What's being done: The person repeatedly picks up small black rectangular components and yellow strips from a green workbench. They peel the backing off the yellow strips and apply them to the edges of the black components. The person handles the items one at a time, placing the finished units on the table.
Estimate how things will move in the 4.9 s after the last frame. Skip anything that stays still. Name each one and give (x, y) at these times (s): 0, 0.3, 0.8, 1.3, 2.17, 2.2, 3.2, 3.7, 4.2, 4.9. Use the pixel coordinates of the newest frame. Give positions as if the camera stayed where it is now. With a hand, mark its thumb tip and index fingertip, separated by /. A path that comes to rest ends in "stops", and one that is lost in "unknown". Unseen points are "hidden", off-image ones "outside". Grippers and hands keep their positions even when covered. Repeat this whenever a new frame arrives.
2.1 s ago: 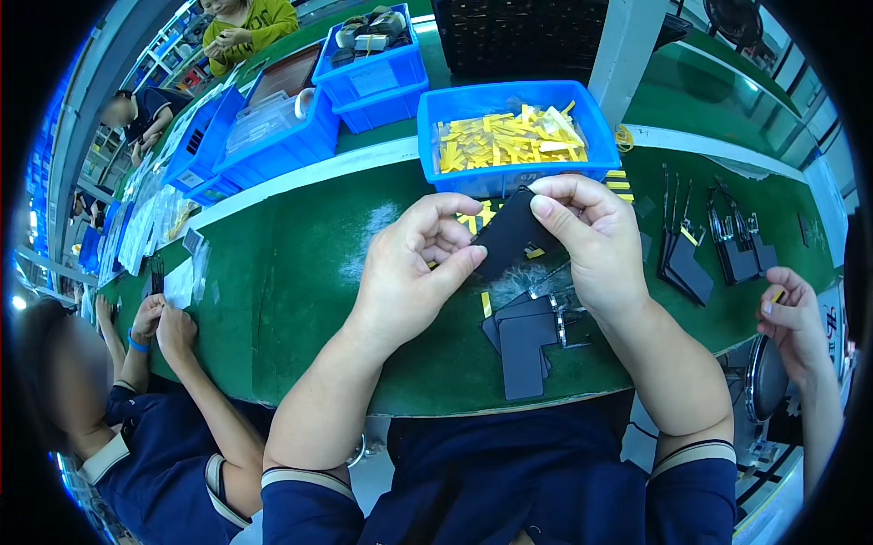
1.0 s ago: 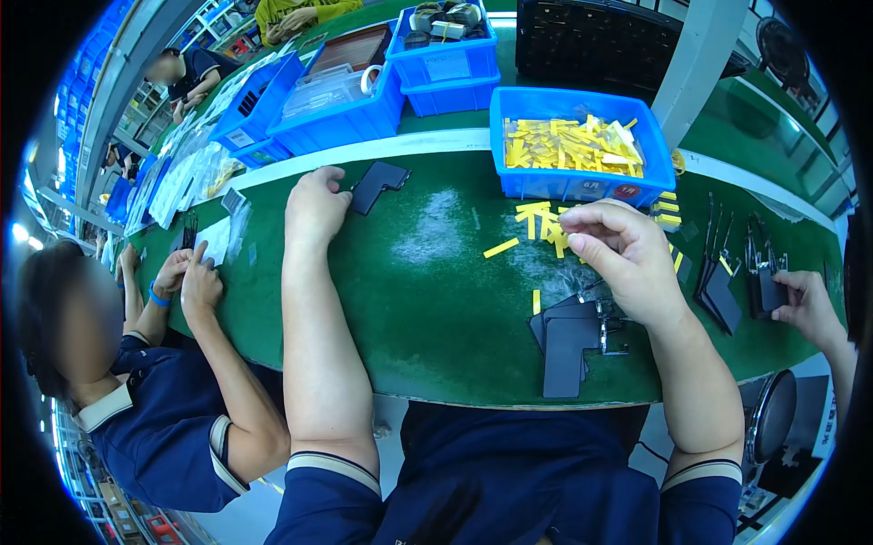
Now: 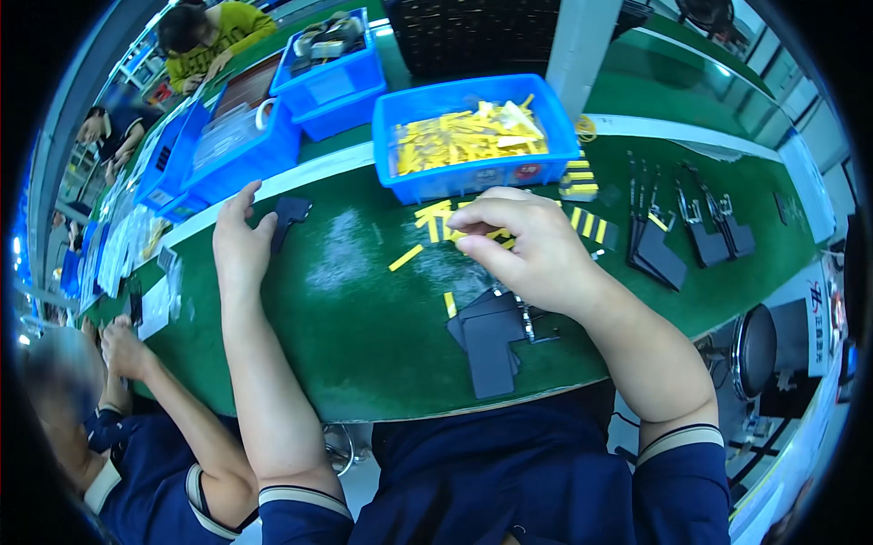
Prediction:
black L-shaped component: (491, 343) (491, 343) (501, 357) (495, 352) (499, 350) (499, 347) (477, 258) (473, 258) (473, 257) (478, 266)
stack of black components with flex cables: (477, 327) (477, 327) (504, 352) (497, 358) (504, 355) (504, 354) (481, 344) stops
stack of black components with yellow strips: (657, 253) (657, 253) (654, 255) (635, 274) (623, 275) (623, 275) (632, 280) stops
yellow backing strip: hidden hidden hidden hidden hidden hidden (478, 213) (462, 215) (458, 214) (463, 220)
left hand: (268, 217)/(255, 183) (348, 218)/(350, 176) (510, 393)/(515, 294) (510, 381)/(487, 293) (511, 372)/(499, 284) (516, 366)/(504, 280) (477, 240)/(490, 205) (466, 245)/(469, 211) (463, 244)/(464, 209) (465, 250)/(466, 216)
right hand: (465, 245)/(461, 227) (556, 254)/(558, 232) (648, 283)/(667, 239) (630, 298)/(649, 260) (618, 303)/(638, 264) (618, 303)/(638, 264) (504, 302)/(496, 256) (515, 192)/(514, 169) (507, 196)/(501, 181) (497, 208)/(502, 205)

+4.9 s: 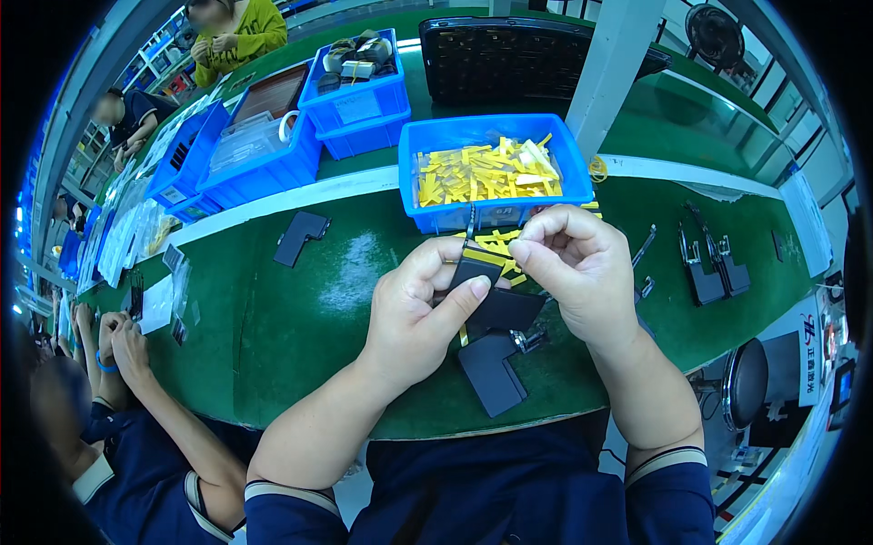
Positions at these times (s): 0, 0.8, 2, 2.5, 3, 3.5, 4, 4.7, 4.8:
black L-shaped component: (494, 300) (494, 313) (478, 287) (480, 297) (479, 303) (485, 317) (487, 316) (487, 306) (484, 294)
left hand: (483, 284)/(485, 252) (481, 288)/(489, 252) (470, 273)/(458, 241) (478, 283)/(465, 257) (465, 281)/(459, 256) (474, 294)/(473, 267) (471, 297)/(472, 262) (479, 285)/(468, 260) (470, 267)/(463, 249)
right hand: (517, 248)/(521, 245) (518, 261)/(506, 236) (501, 268)/(508, 265) (510, 263)/(508, 254) (504, 278)/(502, 262) (498, 276)/(496, 271) (513, 281)/(505, 268) (499, 280)/(501, 266) (494, 272)/(498, 252)

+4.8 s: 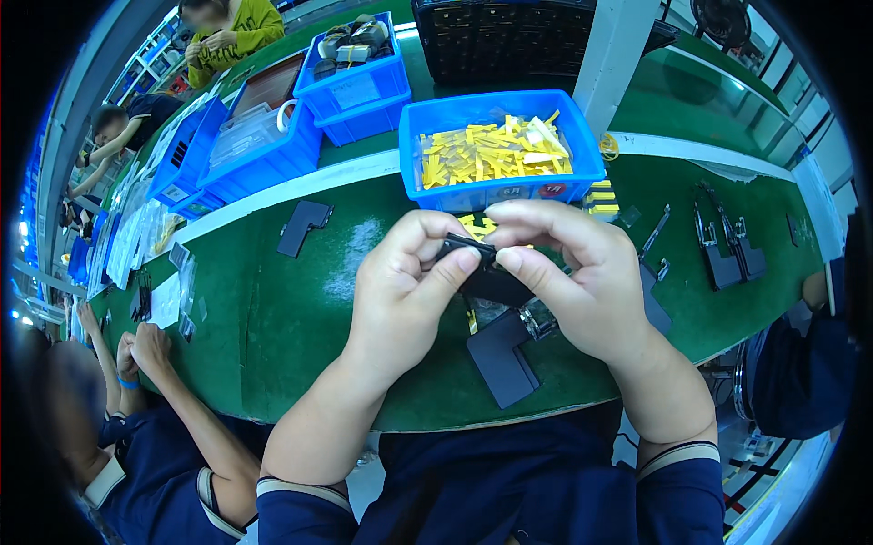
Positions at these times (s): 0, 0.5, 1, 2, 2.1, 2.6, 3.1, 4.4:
black L-shaped component: (491, 279) (490, 293) (491, 316) (490, 271) (492, 274) (499, 281) (494, 270) (483, 273)
left hand: (475, 251)/(467, 233) (481, 262)/(474, 244) (488, 280)/(490, 257) (480, 261)/(470, 244) (482, 263)/(472, 247) (487, 268)/(479, 246) (478, 254)/(472, 241) (472, 250)/(466, 249)
right hand: (501, 256)/(505, 235) (499, 272)/(508, 257) (500, 279)/(510, 271) (495, 247)/(489, 237) (493, 247)/(488, 237) (498, 245)/(497, 240) (494, 239)/(494, 232) (489, 246)/(486, 240)

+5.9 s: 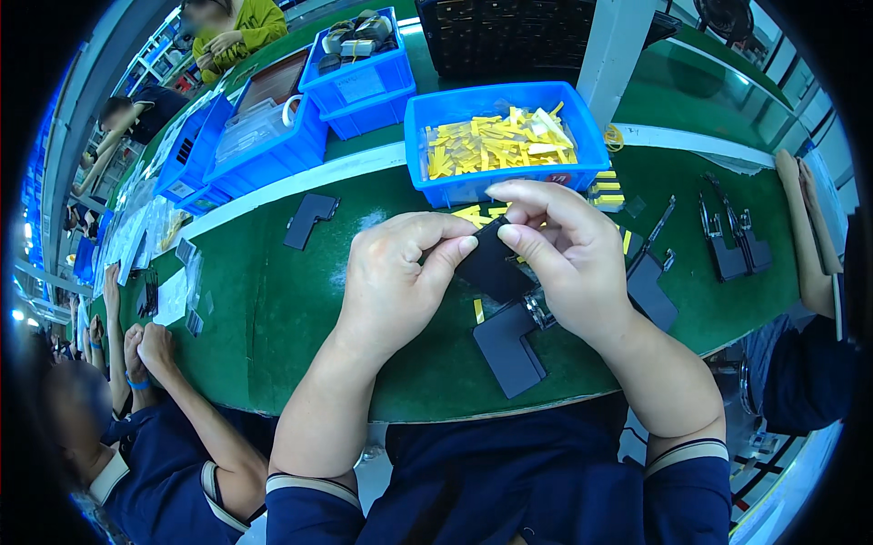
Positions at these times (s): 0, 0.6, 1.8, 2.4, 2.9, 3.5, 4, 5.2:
black L-shaped component: (491, 260) (486, 254) (484, 256) (487, 259) (487, 260) (485, 263) (484, 270) (475, 278)
left hand: (467, 242)/(466, 231) (457, 232)/(455, 218) (464, 236)/(457, 231) (471, 251)/(457, 242) (464, 242)/(455, 241) (469, 252)/(454, 246) (479, 257)/(463, 244) (469, 258)/(466, 247)
right hand: (506, 233)/(498, 217) (519, 227)/(518, 211) (516, 235)/(516, 228) (513, 240)/(512, 233) (515, 238)/(515, 230) (511, 242)/(513, 236) (511, 247)/(512, 243) (499, 261)/(499, 253)

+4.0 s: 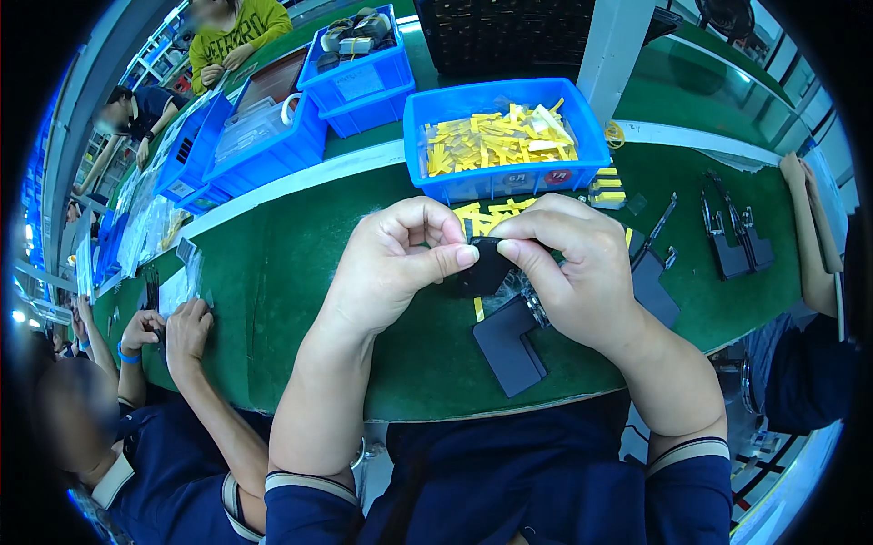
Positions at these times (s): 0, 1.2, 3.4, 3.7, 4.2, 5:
black L-shaped component: (483, 268) (474, 276) (480, 233) (473, 227) (464, 221) (477, 226)
left hand: (478, 255)/(462, 241) (469, 256)/(466, 244) (458, 234)/(456, 184) (447, 225)/(444, 176) (436, 218)/(423, 164) (452, 228)/(445, 182)
right hand: (510, 244)/(511, 241) (498, 259)/(499, 250) (527, 228)/(517, 213) (533, 231)/(516, 213) (522, 227)/(507, 213) (536, 221)/(524, 209)

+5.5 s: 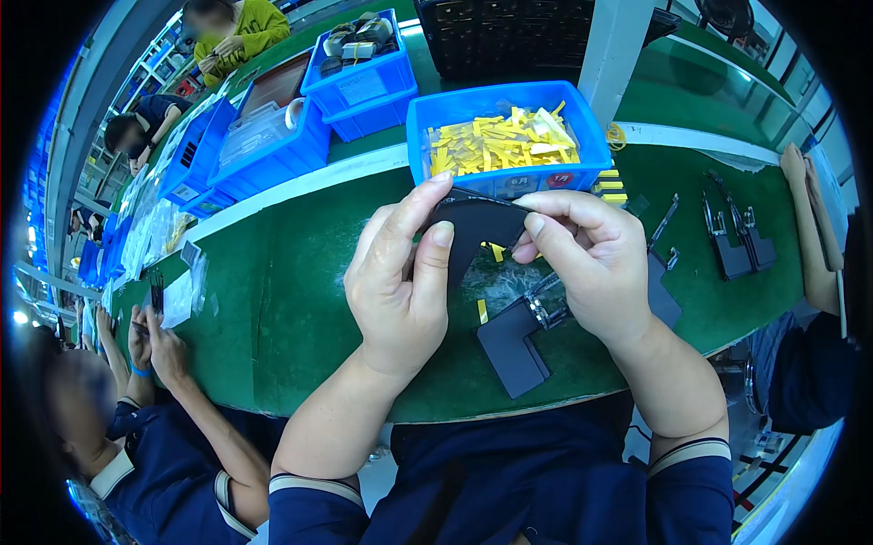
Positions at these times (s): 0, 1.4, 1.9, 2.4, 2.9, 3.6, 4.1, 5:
black L-shaped component: (477, 228) (472, 245) (472, 249) (468, 252) (473, 257) (488, 254) stops
left hand: (446, 225)/(443, 179) (448, 222)/(449, 209) (456, 224)/(454, 216) (447, 221)/(450, 213) (488, 251)/(481, 234) (465, 236)/(461, 236) stops
right hand: (533, 221)/(517, 209) (514, 239)/(515, 228) (513, 245)/(516, 237) (513, 247)/(516, 236) (507, 252)/(505, 238) (514, 243)/(515, 230) stops

